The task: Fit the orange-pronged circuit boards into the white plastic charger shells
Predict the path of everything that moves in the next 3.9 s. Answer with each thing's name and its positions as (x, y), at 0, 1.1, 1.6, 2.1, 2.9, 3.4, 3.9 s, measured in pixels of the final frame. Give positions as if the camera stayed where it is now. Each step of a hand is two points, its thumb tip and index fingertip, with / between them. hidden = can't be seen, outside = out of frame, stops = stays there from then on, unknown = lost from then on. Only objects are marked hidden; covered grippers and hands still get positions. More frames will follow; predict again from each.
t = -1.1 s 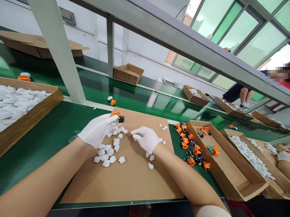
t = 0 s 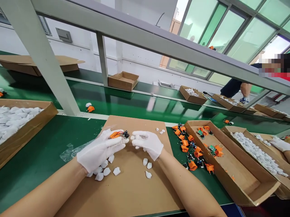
orange-pronged circuit board: (121, 134) hidden hidden (129, 139) (120, 136) (126, 138) (129, 145)
right hand: (131, 140)/(131, 134) (138, 131)/(134, 128) (137, 134)/(135, 134) (129, 141)/(128, 138) (137, 133)/(138, 131) (134, 135)/(134, 130) (127, 140)/(127, 134)

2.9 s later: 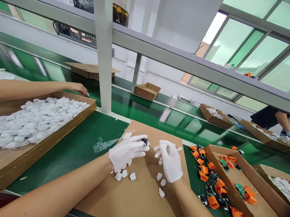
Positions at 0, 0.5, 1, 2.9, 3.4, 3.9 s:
orange-pronged circuit board: (145, 142) (149, 145) (151, 153) (145, 153) (149, 155) (148, 152)
left hand: (146, 141)/(148, 137) (147, 141)/(149, 138) (154, 153)/(152, 157) (151, 147)/(150, 155) (151, 151)/(152, 155) unknown
right hand: (159, 143)/(158, 141) (157, 145)/(156, 139) (150, 147)/(150, 141) (144, 154)/(146, 139) (151, 153)/(149, 143) (147, 156)/(144, 145)

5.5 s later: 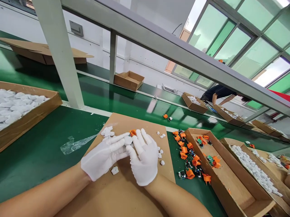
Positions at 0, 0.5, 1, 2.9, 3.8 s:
orange-pronged circuit board: (132, 136) (131, 149) (133, 148) (133, 142) (132, 150)
left hand: (128, 139)/(134, 135) (129, 142)/(127, 149) unknown
right hand: (131, 145)/(130, 137) (123, 150)/(125, 139) (125, 148)/(128, 142) (127, 151)/(144, 127) (127, 149)/(132, 131)

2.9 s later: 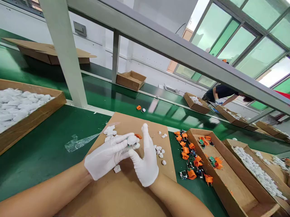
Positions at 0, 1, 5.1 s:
orange-pronged circuit board: (135, 141) (133, 150) (31, 81)
left hand: (132, 140)/(136, 142) (133, 143)/(133, 152) unknown
right hand: (129, 150)/(147, 127) (130, 148)/(135, 130) (173, 137)/(170, 140)

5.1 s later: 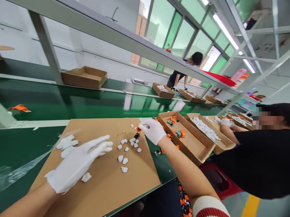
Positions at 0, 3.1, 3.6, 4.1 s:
orange-pronged circuit board: (138, 132) hidden (102, 145) (102, 146)

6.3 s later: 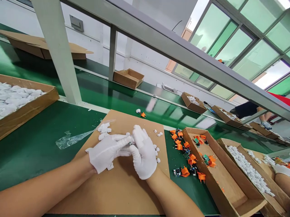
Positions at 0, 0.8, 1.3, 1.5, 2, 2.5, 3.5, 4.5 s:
orange-pronged circuit board: (131, 143) (133, 141) (133, 142) (133, 143) (133, 145) (132, 144) (135, 139) hidden
white plastic shell: (132, 137) (132, 135) (133, 137) (133, 138) (134, 139) (134, 138) (132, 138) (131, 143)
left hand: (135, 139)/(134, 148) (132, 135)/(140, 138) (136, 139)/(134, 146) (135, 138)/(135, 145) (134, 139)/(138, 144) (136, 138)/(138, 146) (135, 139)/(142, 136) (136, 147)/(132, 150)
right hand: (131, 148)/(131, 129) (131, 145)/(138, 127) (129, 143)/(133, 130) (127, 143)/(133, 129) (135, 138)/(130, 131) (137, 143)/(142, 121) (128, 150)/(138, 125) (128, 146)/(128, 137)

